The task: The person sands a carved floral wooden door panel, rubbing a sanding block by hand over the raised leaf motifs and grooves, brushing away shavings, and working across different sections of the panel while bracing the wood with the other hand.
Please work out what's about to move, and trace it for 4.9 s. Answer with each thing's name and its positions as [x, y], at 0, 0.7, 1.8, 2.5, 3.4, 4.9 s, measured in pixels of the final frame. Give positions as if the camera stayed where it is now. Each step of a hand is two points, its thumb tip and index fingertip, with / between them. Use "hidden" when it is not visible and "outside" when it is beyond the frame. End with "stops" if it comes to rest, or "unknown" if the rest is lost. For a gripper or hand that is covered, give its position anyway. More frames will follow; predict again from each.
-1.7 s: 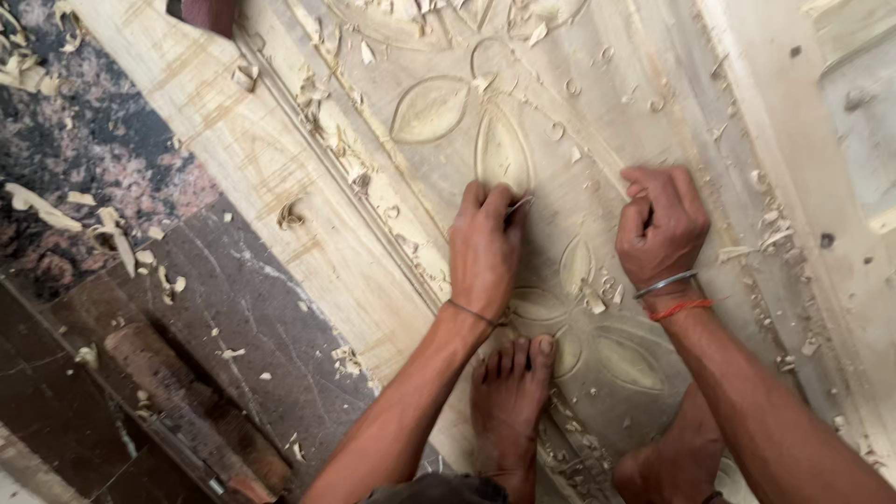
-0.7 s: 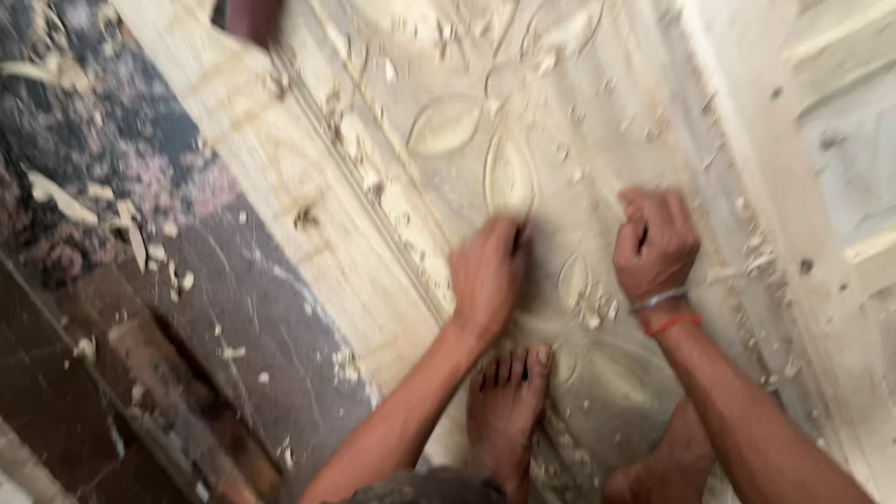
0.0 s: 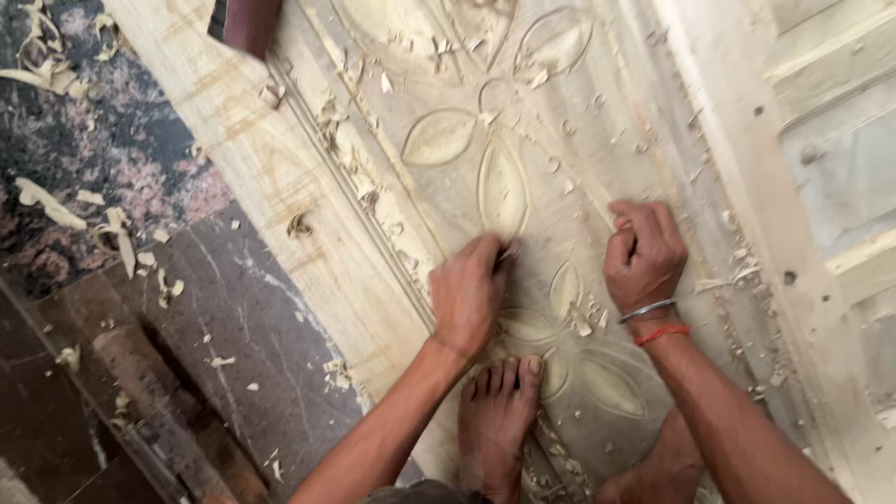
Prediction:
small folded maroon sandpaper: [507, 253] [504, 257] [530, 263] [521, 251] [513, 241] [515, 141]
left hand: [516, 239]/[498, 253] [513, 243]/[498, 249] [516, 308]/[509, 292] [467, 199]/[461, 192] [465, 202]/[459, 195] [455, 200]/[451, 193]
right hand: [633, 229]/[615, 206] [633, 230]/[616, 207] [521, 262]/[519, 256] [511, 249]/[526, 250] [502, 239]/[513, 238] [495, 151]/[513, 165]

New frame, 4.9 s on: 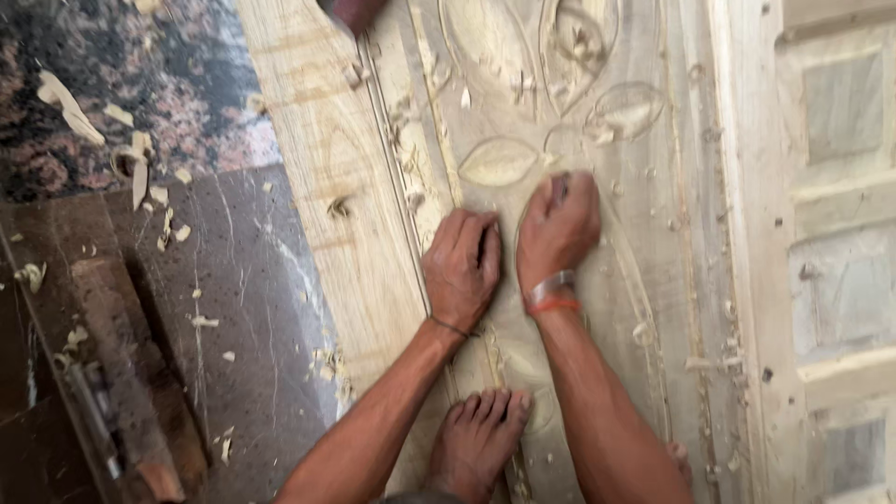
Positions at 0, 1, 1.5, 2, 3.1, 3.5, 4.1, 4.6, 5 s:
small folded maroon sandpaper: [560, 188] [620, 160] [575, 244] [558, 190] [534, 178] [505, 194] [506, 194] [495, 190] [530, 187]
left hand: [492, 226]/[491, 218] [493, 226]/[492, 219] [495, 228]/[493, 222] [495, 227]/[493, 221] [416, 142]/[410, 114] [418, 169]/[412, 131] stops
right hand: [539, 192]/[551, 209] [594, 152]/[602, 158] [563, 223]/[566, 208] [560, 202]/[559, 186] [517, 182]/[518, 171] [492, 197]/[502, 189] [480, 198]/[498, 192] [485, 196]/[494, 188] [504, 202]/[511, 196]

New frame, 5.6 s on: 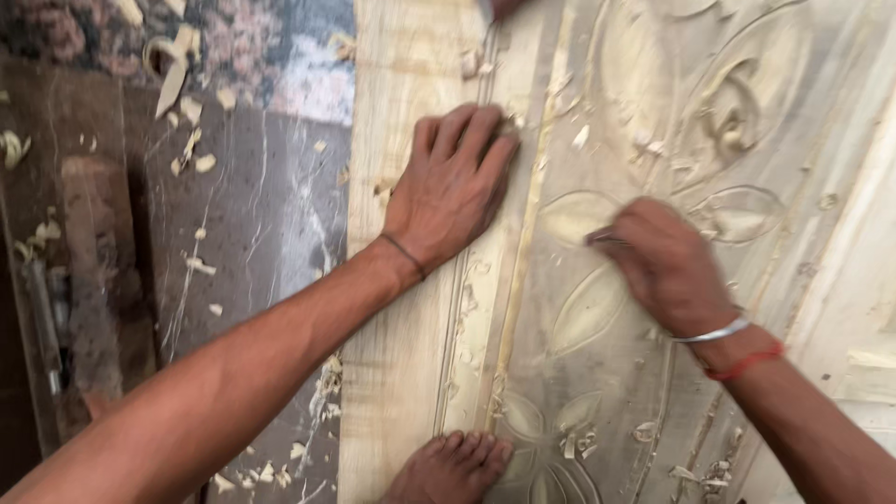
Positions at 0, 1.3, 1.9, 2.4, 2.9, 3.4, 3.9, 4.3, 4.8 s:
small folded maroon sandpaper: [603, 238] [584, 248] [577, 245] [615, 247] [616, 242] [568, 236] [665, 203] [586, 238] [618, 227]
right hand: [580, 246]/[584, 241] [593, 254]/[595, 240] [590, 251]/[591, 238] [601, 247]/[601, 236] [598, 249]/[596, 242] [578, 238]/[580, 229] [657, 217]/[659, 208] [602, 241]/[597, 233] [637, 232]/[620, 232]

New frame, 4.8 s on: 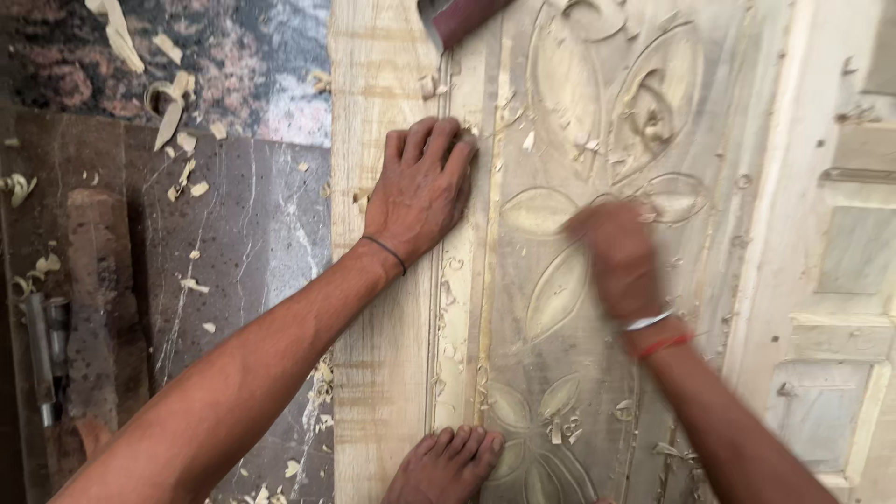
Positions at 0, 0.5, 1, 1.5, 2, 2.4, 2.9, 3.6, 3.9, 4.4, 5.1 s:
small folded maroon sandpaper: [574, 227] [601, 252] [563, 289] [526, 222] [544, 231] [569, 214] [565, 215] [562, 213] [567, 210] [553, 218] [565, 286]
left hand: [462, 172]/[467, 141] [472, 175]/[482, 145] [508, 244]/[506, 236] [531, 232]/[518, 227] [554, 234]/[545, 228] [561, 227]/[551, 225] [559, 226]/[549, 222] [554, 224]/[544, 219] [559, 216]/[547, 216] [550, 217]/[546, 215] [575, 309]/[543, 227]
right hand: [591, 230]/[576, 231] [589, 253]/[584, 240] [564, 295]/[557, 280] [657, 287]/[655, 266] [655, 291]/[652, 269] [653, 292]/[648, 270] [654, 289]/[650, 267] [657, 285]/[651, 264] [657, 284]/[653, 262] [660, 280]/[656, 260] [552, 255]/[545, 231]

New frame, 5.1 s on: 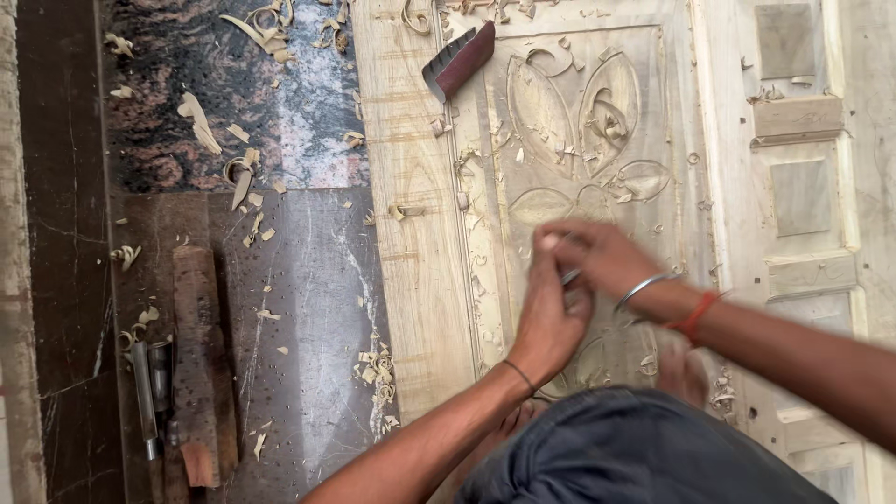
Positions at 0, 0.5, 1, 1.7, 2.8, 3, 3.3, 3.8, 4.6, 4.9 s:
small folded maroon sandpaper: [567, 272] [615, 175] [551, 182] [515, 214] [513, 226] [521, 219] [524, 216] [525, 215] [523, 210] [518, 227]
left hand: [579, 287]/[539, 227] [535, 251]/[521, 187] [398, 261]/[385, 220] [478, 240]/[463, 206] [477, 230]/[461, 199] stops
right hand: [550, 246]/[541, 233] [611, 178]/[604, 157] [544, 191]/[539, 187] [527, 208]/[512, 205] [515, 207]/[502, 213] [519, 214]/[507, 217] [512, 210]/[502, 213] [522, 215]/[508, 215] stops

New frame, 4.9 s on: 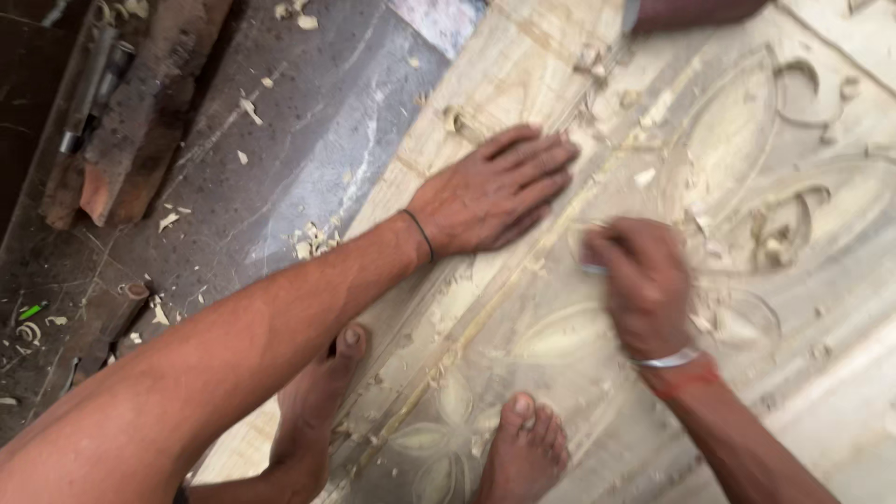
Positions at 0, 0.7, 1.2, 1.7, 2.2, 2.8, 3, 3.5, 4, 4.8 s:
small folded maroon sandpaper: [592, 256] [576, 260] [574, 257] [586, 282] [572, 266] [601, 260] [619, 261] [628, 259] [616, 240] [634, 242]
right hand: [607, 247]/[590, 229] [600, 271]/[590, 239] [596, 284]/[585, 246] [595, 286]/[585, 251] [598, 283]/[592, 250] [627, 280]/[619, 250] [634, 279]/[626, 244] [625, 262]/[627, 231] [634, 252]/[623, 223] [632, 239]/[632, 230]

